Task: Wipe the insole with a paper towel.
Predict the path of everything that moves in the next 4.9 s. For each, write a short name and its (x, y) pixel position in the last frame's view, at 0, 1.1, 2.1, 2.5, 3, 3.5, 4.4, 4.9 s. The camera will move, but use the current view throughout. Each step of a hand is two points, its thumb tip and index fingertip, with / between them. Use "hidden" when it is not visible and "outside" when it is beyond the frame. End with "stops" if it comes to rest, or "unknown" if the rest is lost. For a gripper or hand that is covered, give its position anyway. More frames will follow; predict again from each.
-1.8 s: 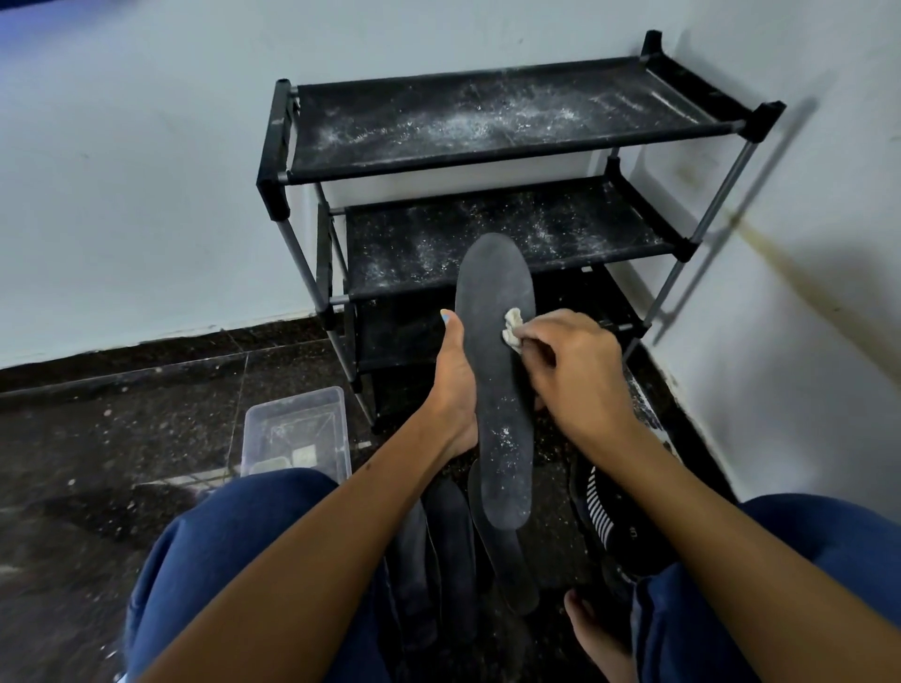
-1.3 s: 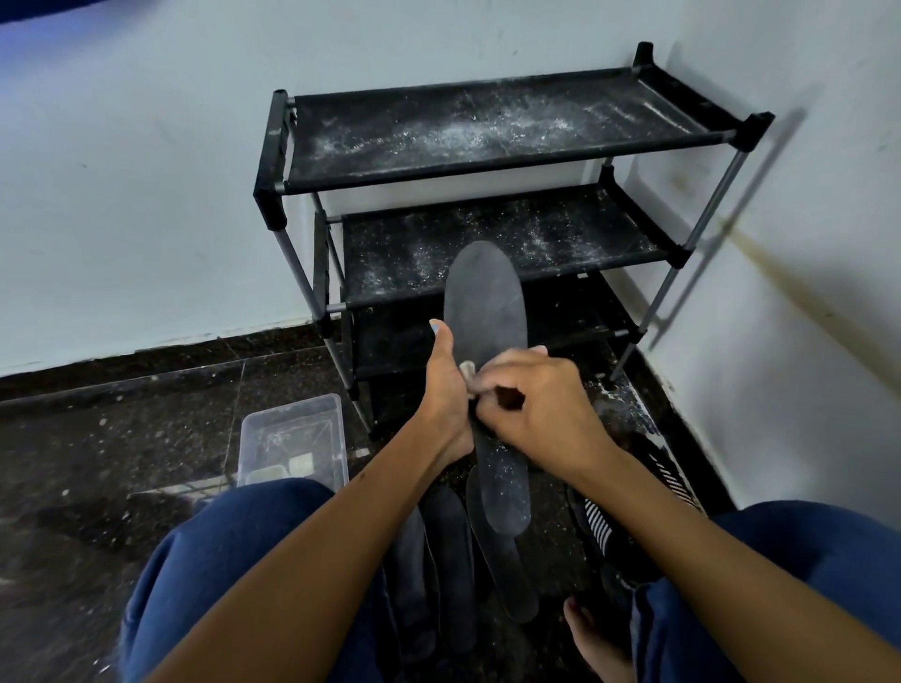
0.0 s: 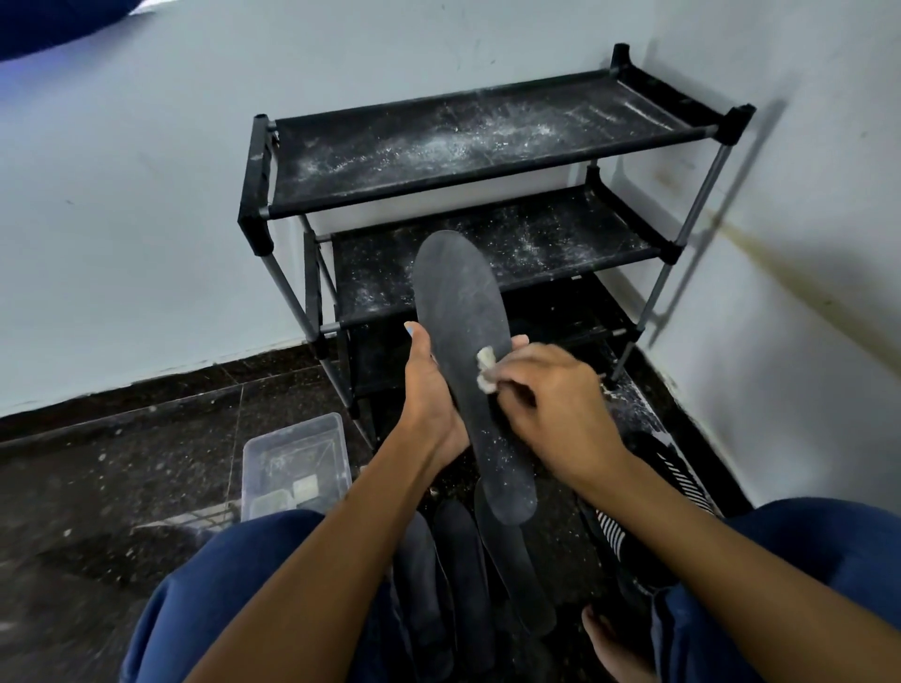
grey insole: (473, 375) (444, 352) (458, 348) (457, 340) (467, 334) (459, 337) (442, 336) (504, 357)
crumpled white paper towel: (486, 369) (478, 391) (482, 399) (501, 398) (504, 370) (494, 405) (530, 493) (506, 360)
left hand: (415, 319)/(515, 340) (391, 310)/(490, 317) (396, 314)/(502, 311) (398, 310)/(499, 298) (400, 301)/(501, 296) (401, 306)/(500, 299) (381, 308)/(475, 302) (457, 310)/(521, 324)
right hand: (493, 382)/(485, 384) (484, 401)/(476, 409) (495, 402)/(490, 415) (513, 400)/(511, 411) (523, 379)/(505, 365) (508, 400)/(500, 412) (524, 478)/(522, 479) (521, 367)/(502, 351)

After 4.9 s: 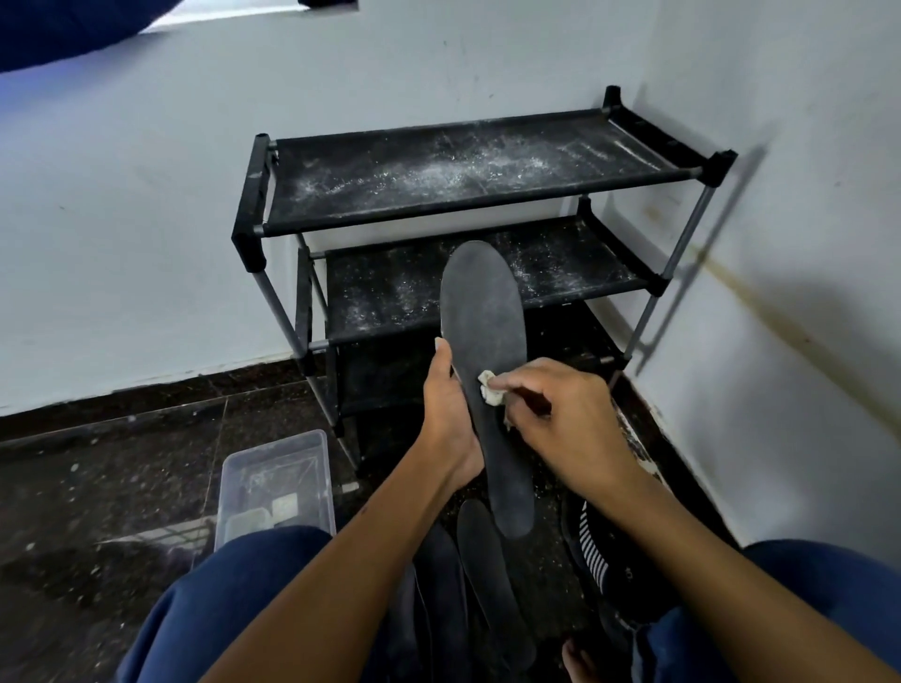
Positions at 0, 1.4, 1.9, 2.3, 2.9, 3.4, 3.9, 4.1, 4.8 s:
grey insole: (490, 383) (517, 441) (510, 435) (511, 441) (513, 446) (495, 428) (479, 403) (472, 397) (455, 347)
crumpled white paper towel: (491, 387) (497, 357) (494, 358) (495, 360) (544, 339) (487, 383) (481, 405) (475, 407) (476, 396)
left hand: (445, 335)/(509, 351) (483, 360)/(550, 375) (474, 359)/(544, 376) (481, 359)/(547, 378) (484, 364)/(556, 408) (453, 353)/(523, 376) (425, 344)/(498, 363) (416, 343)/(495, 357) (410, 331)/(505, 348)
right hand: (506, 395)/(488, 378) (506, 368)/(499, 355) (504, 364)/(494, 343) (504, 367)/(494, 346) (549, 340)/(541, 328) (496, 393)/(482, 375) (486, 407)/(470, 394) (478, 414)/(465, 398) (483, 408)/(472, 397)

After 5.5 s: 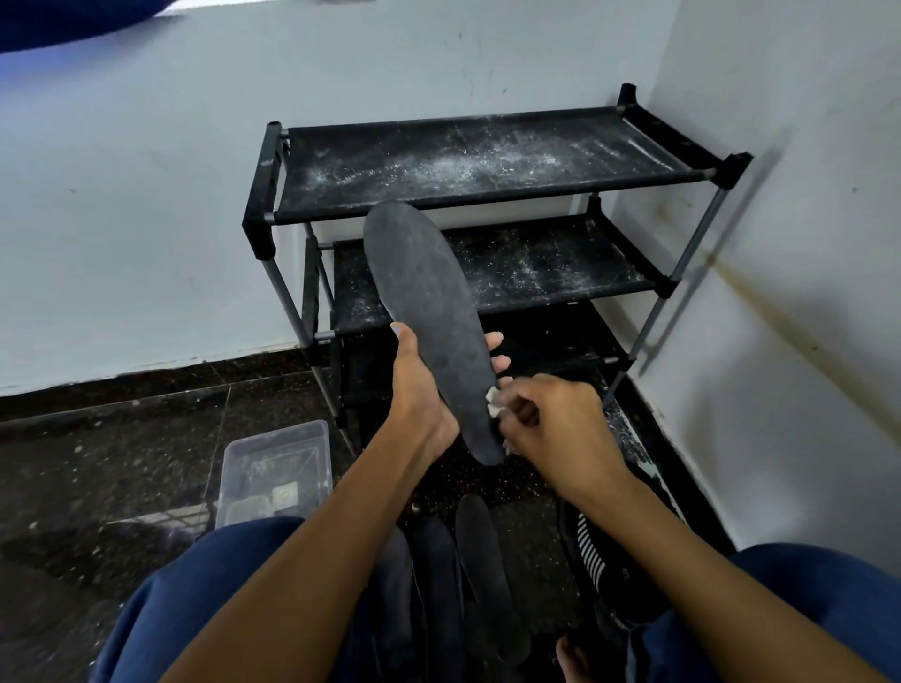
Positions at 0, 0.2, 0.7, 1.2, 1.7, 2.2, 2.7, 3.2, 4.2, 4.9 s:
grey insole: (441, 331) (438, 334) (428, 330) (431, 333) (445, 334) (436, 336) (471, 351) (505, 375) (502, 420) (508, 435)
crumpled white paper towel: (494, 403) (472, 438) (492, 407) (463, 445) (486, 395) (474, 430) (497, 389) (495, 380) (492, 373) (528, 350)
left hand: (400, 319)/(486, 327) (398, 319)/(489, 334) (388, 316)/(486, 327) (393, 319)/(485, 332) (404, 321)/(488, 335) (399, 322)/(481, 334) (435, 330)/(520, 359) (476, 347)/(532, 376) (482, 354)/(548, 394) (498, 362)/(559, 402)
right hand: (500, 412)/(491, 399) (475, 449)/(468, 440) (498, 421)/(490, 412) (470, 458)/(463, 447) (489, 409)/(482, 400) (478, 442)/(474, 437) (500, 401)/(495, 393) (504, 393)/(492, 370) (503, 384)/(487, 362) (534, 358)/(526, 339)

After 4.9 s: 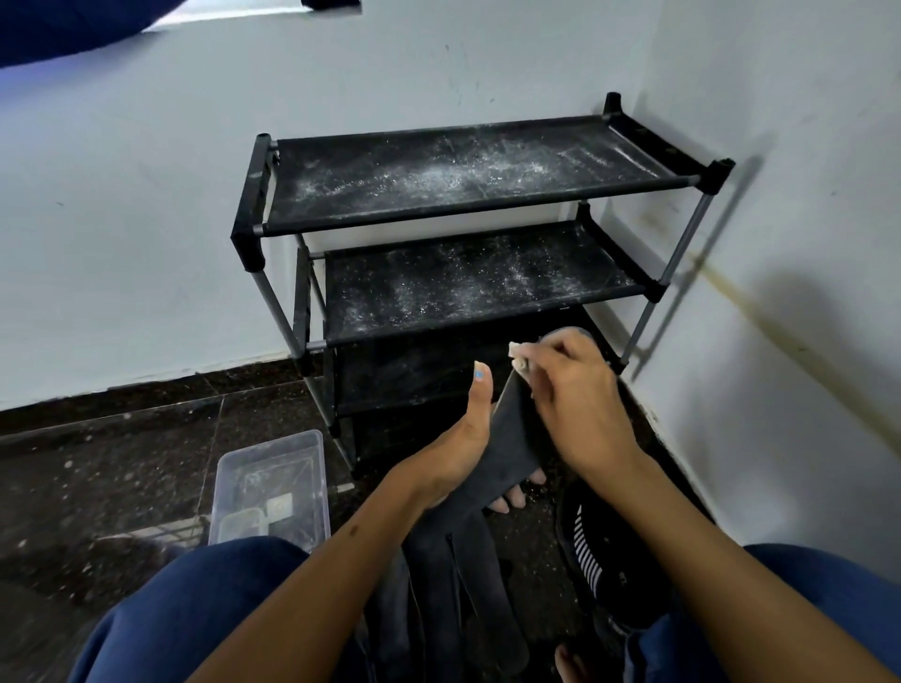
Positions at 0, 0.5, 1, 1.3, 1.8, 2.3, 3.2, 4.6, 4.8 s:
grey insole: (500, 444) (500, 433) (499, 427) (482, 427) (461, 406) (439, 368) (513, 463) (517, 544) (517, 544)
crumpled white paper towel: (518, 358) (517, 363) (534, 344) (495, 375) (447, 443) (454, 466) (530, 494) (534, 586) (489, 544)
grey insole: (487, 590) (487, 590) (487, 590) (487, 590) (487, 590) (487, 590) (487, 590) (481, 571) (483, 576)
left hand: (487, 371)/(551, 409) (460, 360)/(547, 394) (474, 364)/(543, 416) (465, 362)/(528, 405) (427, 347)/(500, 384) (398, 338)/(483, 358) (492, 415)/(496, 446) (490, 529)/(501, 555) (455, 500)/(457, 527)
right hand: (524, 365)/(516, 346) (528, 361)/(514, 348) (541, 344)/(532, 334) (501, 382)/(491, 366) (454, 455)/(439, 440) (462, 473)/(452, 464) (527, 488)/(533, 480) (530, 555)/(534, 563) (487, 523)/(485, 527)

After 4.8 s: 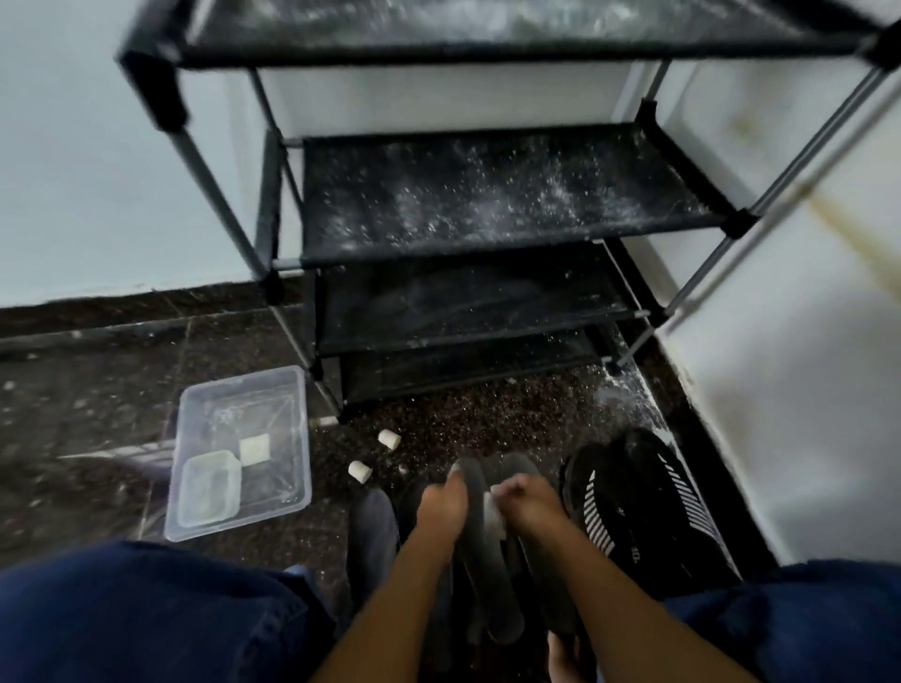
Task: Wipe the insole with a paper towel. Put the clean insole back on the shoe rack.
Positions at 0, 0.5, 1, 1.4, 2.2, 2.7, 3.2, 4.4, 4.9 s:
crumpled white paper towel: (494, 514) (267, 399) (170, 460) (203, 487) (214, 493) stops
dark insole: (370, 556) (370, 556) (370, 556) (370, 556) (370, 556) (370, 556) (368, 558) (390, 295) (366, 196)
dark insole: (417, 514) (417, 514) (417, 514) (417, 514) (417, 514) (417, 514) (429, 559) (490, 301) (447, 209)
grey insole: (484, 549) (468, 530) stops
left hand: (457, 464)/(457, 490) (238, 395)/(241, 393) (142, 471)/(157, 466) (191, 495)/(191, 515) (217, 400)/(221, 409) (368, 541)/(352, 547) (371, 581)/(339, 579) (358, 301)/(358, 285) (332, 200)/(339, 199)
right hand: (493, 492)/(491, 497) (266, 393)/(276, 384) (166, 463)/(155, 472) (202, 488)/(189, 497) (275, 427)/(267, 427) (425, 522)/(427, 527) (433, 585)/(457, 580) (505, 326)/(504, 315) (464, 209)/(469, 198)

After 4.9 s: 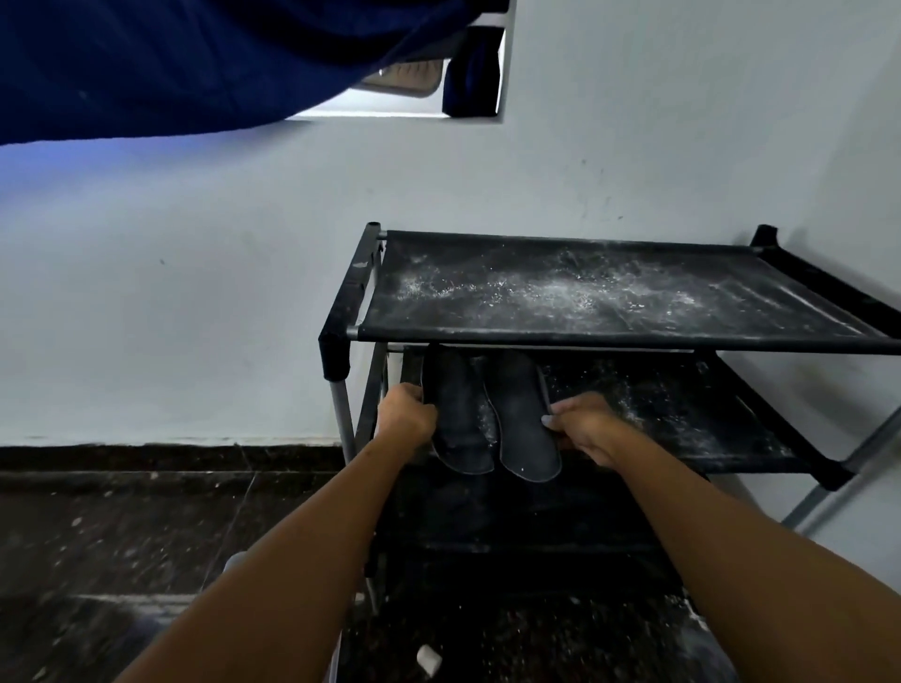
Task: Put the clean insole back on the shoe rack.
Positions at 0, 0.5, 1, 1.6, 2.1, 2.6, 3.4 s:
grey insole: outside outside outside outside outside (700, 658) (657, 417)
dark insole: (521, 417) (517, 411) (510, 401) stops
grey insole: outside outside outside outside outside (620, 658) (611, 414)
left hand: (425, 409)/(432, 411) (432, 406)/(422, 404) (517, 661)/(515, 658) outside outside (578, 669)/(579, 670) (584, 413)/(582, 410)
right hand: (540, 425)/(545, 417) (548, 416)/(551, 426) (640, 655)/(646, 666) outside outside outside (684, 423)/(680, 418)

